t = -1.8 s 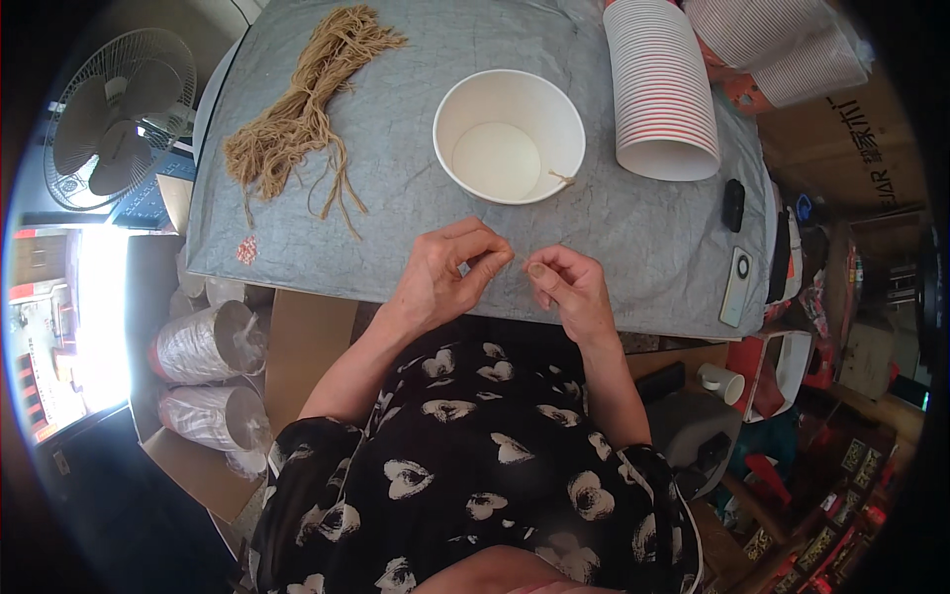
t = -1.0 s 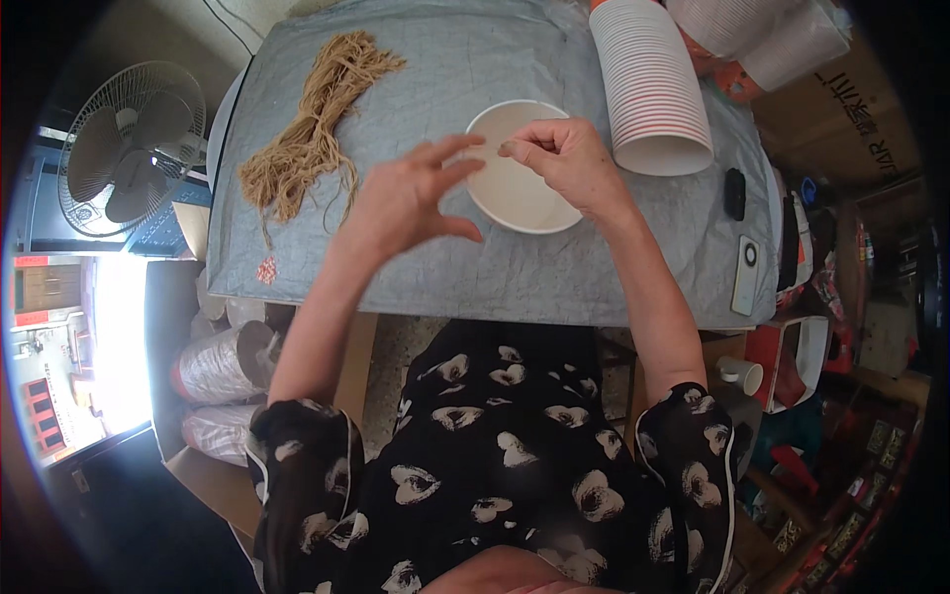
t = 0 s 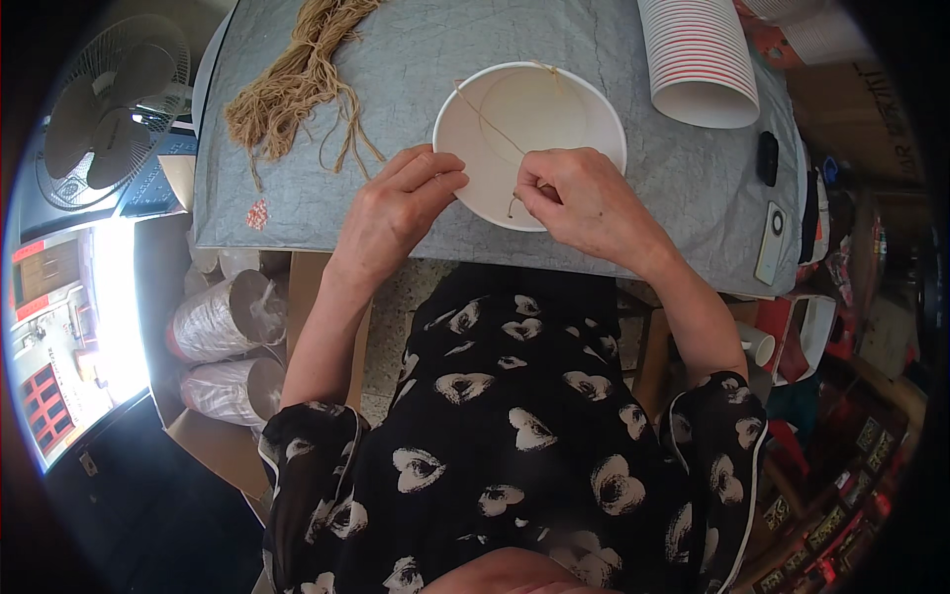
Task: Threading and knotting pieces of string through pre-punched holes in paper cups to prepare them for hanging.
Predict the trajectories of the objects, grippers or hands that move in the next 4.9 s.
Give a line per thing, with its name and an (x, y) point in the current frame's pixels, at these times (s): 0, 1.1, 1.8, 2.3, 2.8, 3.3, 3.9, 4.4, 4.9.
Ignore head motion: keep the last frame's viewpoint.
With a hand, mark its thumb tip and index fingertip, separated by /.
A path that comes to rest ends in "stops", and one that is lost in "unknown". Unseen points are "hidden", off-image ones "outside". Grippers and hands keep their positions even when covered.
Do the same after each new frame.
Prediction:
orange paper cup with white inside: (530, 146) (536, 121) (535, 88) (532, 82) (531, 79) (535, 84) (522, 75) (522, 75) (539, 70)
piece of jute string: (497, 131) (509, 122) (484, 107) (503, 101) (500, 102) (505, 106) (492, 102) (493, 99) (499, 96)
left hand: (447, 197)/(460, 179) (461, 175)/(475, 151) (522, 163)/(532, 157) (525, 158)/(533, 152) (526, 154)/(536, 147) (526, 158)/(536, 151) (516, 148)/(524, 143) (517, 149)/(526, 144) (529, 156)/(533, 151)
right hand: (530, 188)/(538, 192) (556, 207)/(547, 188) (550, 198)/(552, 163) (537, 166)/(515, 161) (546, 171)/(526, 169) (583, 156)/(579, 148) (532, 158)/(512, 156) (545, 158)/(518, 156) (553, 149)/(560, 145)

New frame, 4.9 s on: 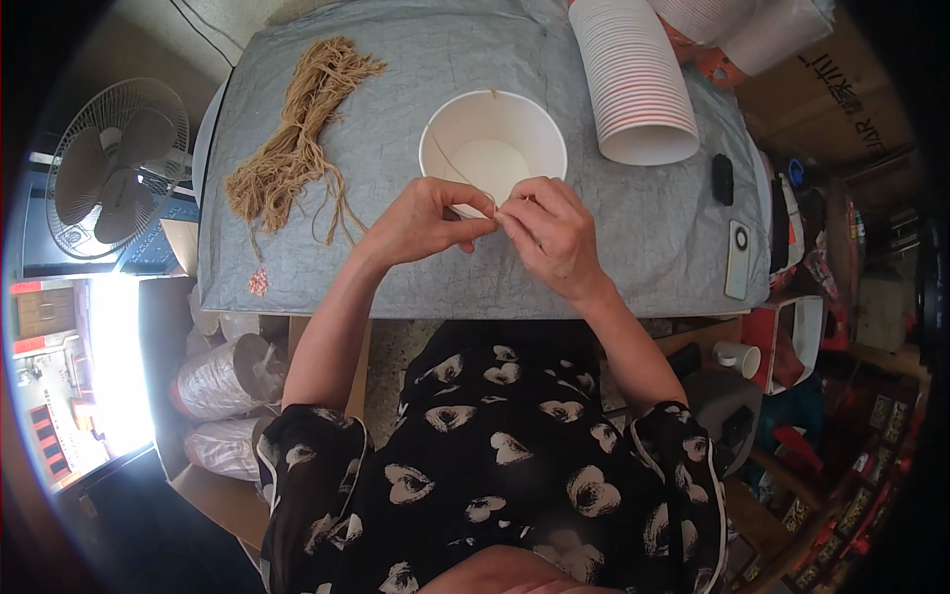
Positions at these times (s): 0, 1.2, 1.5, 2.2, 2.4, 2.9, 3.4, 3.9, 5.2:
orange paper cup with white inside: (493, 146) (476, 178) (466, 184) (485, 171) (492, 177) (504, 199) (502, 205) (506, 203) (511, 202)
piece of jute string: (460, 174) (488, 204) (488, 192) (502, 179) (499, 176) (504, 177) (499, 177) (494, 192) (500, 199)
left hand: (490, 224)/(494, 218) (496, 200)/(504, 202) (478, 185)/(509, 196) (484, 186)/(494, 191) (480, 187)/(488, 189) (492, 191)/(492, 179) (488, 194)/(486, 181) (480, 189)/(483, 183) (489, 207)/(492, 195)
right hand: (509, 215)/(513, 211) (490, 207)/(489, 201) (500, 180)/(497, 180) (519, 169)/(522, 172) (513, 168)/(515, 173) (508, 162)/(506, 171) (504, 168)/(501, 178) (501, 209)/(501, 190) (509, 210)/(510, 202)

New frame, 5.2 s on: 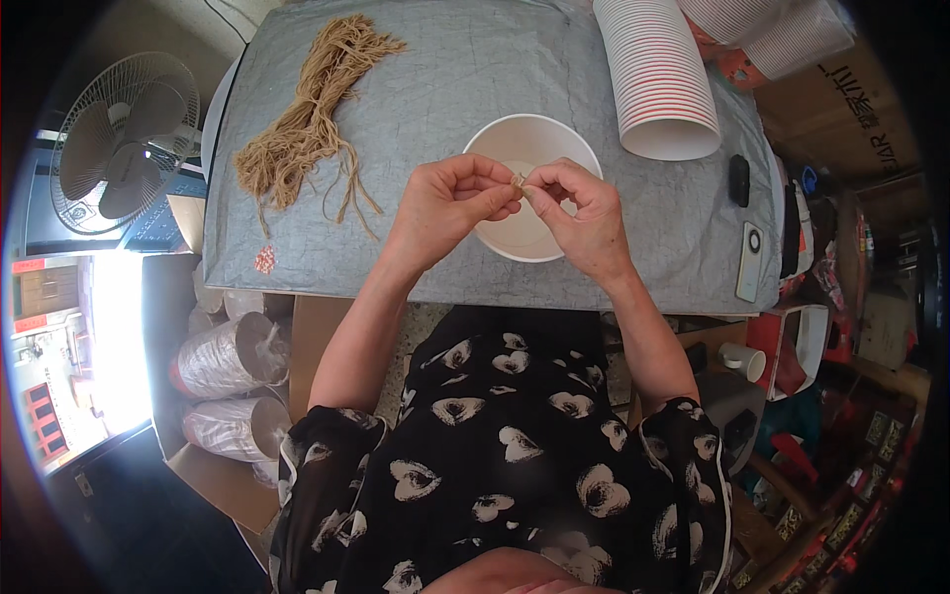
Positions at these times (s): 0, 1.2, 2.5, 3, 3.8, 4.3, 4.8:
left hand: (508, 188)/(511, 177) (512, 196)/(516, 175) (515, 193)/(515, 185) (515, 193)/(514, 186) (520, 202)/(512, 196) (519, 196)/(511, 190) (517, 194)/(514, 178)
right hand: (529, 193)/(530, 184) (524, 198)/(526, 191) (529, 186)/(529, 188) (530, 182)/(522, 182) (531, 191)/(531, 197) (543, 177)/(530, 177) (535, 179)/(532, 180)

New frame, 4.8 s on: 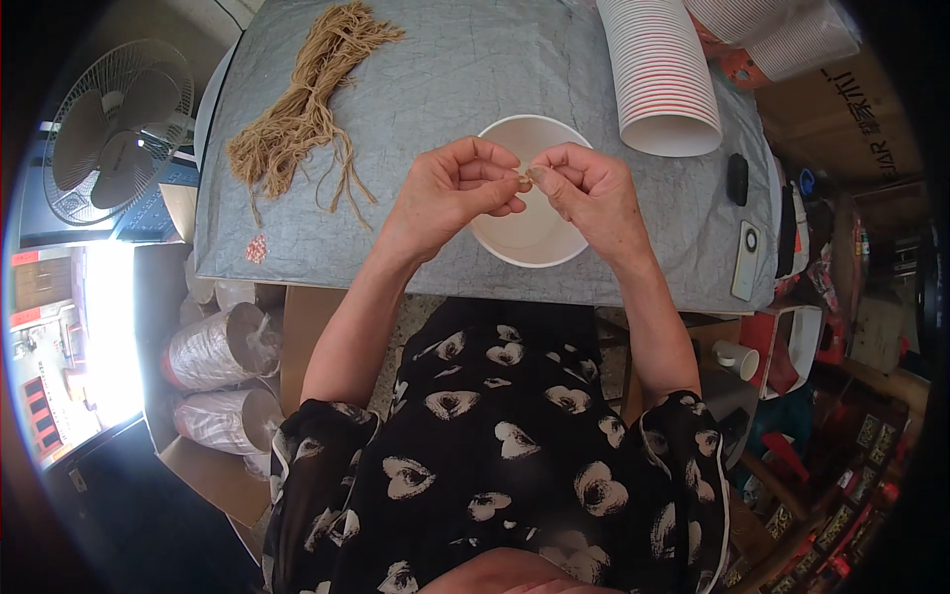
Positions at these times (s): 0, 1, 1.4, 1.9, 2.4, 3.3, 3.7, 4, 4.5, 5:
orange paper cup with white inside: (533, 193) (532, 193) (544, 167) (560, 212) outside outside stops
piece of jute string: (527, 177) (529, 166) (576, 160) (583, 122) hidden hidden hidden hidden hidden hidden
orange paper cup with white inside: (671, 132) (671, 132) (671, 132) (671, 132) (671, 132) (671, 132) (671, 132) (676, 134) (678, 159) (575, 175)
left hand: (514, 184)/(512, 168) (521, 170)/(521, 169) (488, 208)/(479, 201) (513, 190)/(518, 181) outside (548, 105)/(546, 107) (635, 122)/(628, 111) (626, 116)/(620, 112) (631, 149)/(623, 136) (488, 174)/(493, 145)
right hand: (534, 170)/(530, 171) (544, 172)/(540, 170) (647, 133)/(637, 130) (638, 94)/(625, 87) (630, 208)/(623, 202) (614, 210)/(613, 203) (616, 203)/(615, 197) (612, 202)/(612, 197) (610, 198)/(610, 193) (624, 201)/(626, 189)

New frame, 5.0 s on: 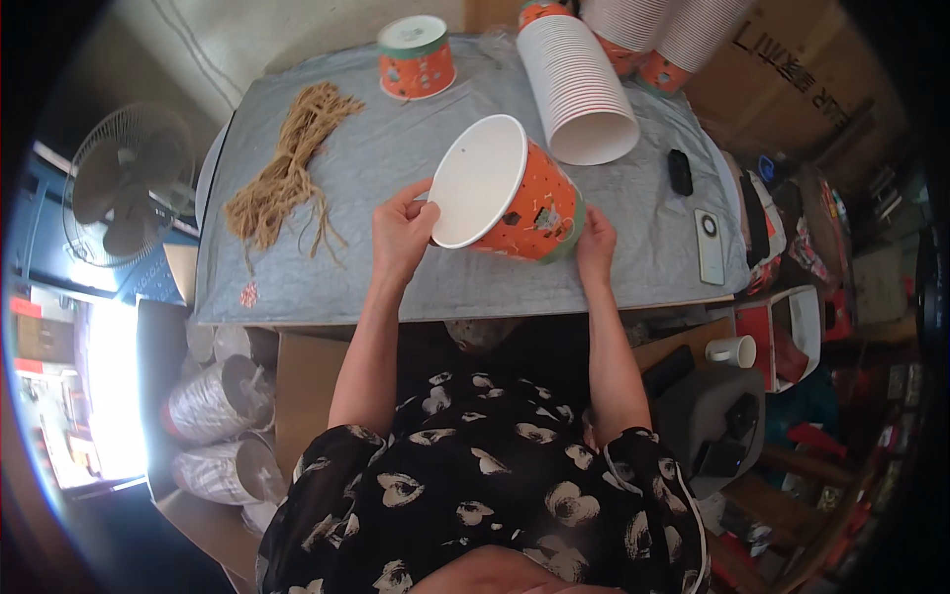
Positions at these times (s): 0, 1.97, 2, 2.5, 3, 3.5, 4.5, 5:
orange paper cup with white inside: (508, 193) (477, 225) (477, 225) (453, 150) (446, 145) stops
piece of jute string: hidden (300, 229) (300, 229) (300, 229) (300, 229) (300, 229) (303, 228) (379, 288)
left hand: (433, 205)/(436, 182) (429, 219)/(430, 226) (428, 220)/(430, 226) (468, 202)/(470, 187) (394, 246)/(385, 222) (246, 283)/(243, 280) (302, 247)/(295, 250) (388, 280)/(388, 282)
right hand: (567, 215)/(569, 207) (474, 260)/(516, 193) (474, 260)/(516, 192) (489, 236)/(525, 195) (497, 249)/(507, 222) (498, 253)/(502, 233) (498, 253)/(501, 232) (471, 261)/(461, 241)

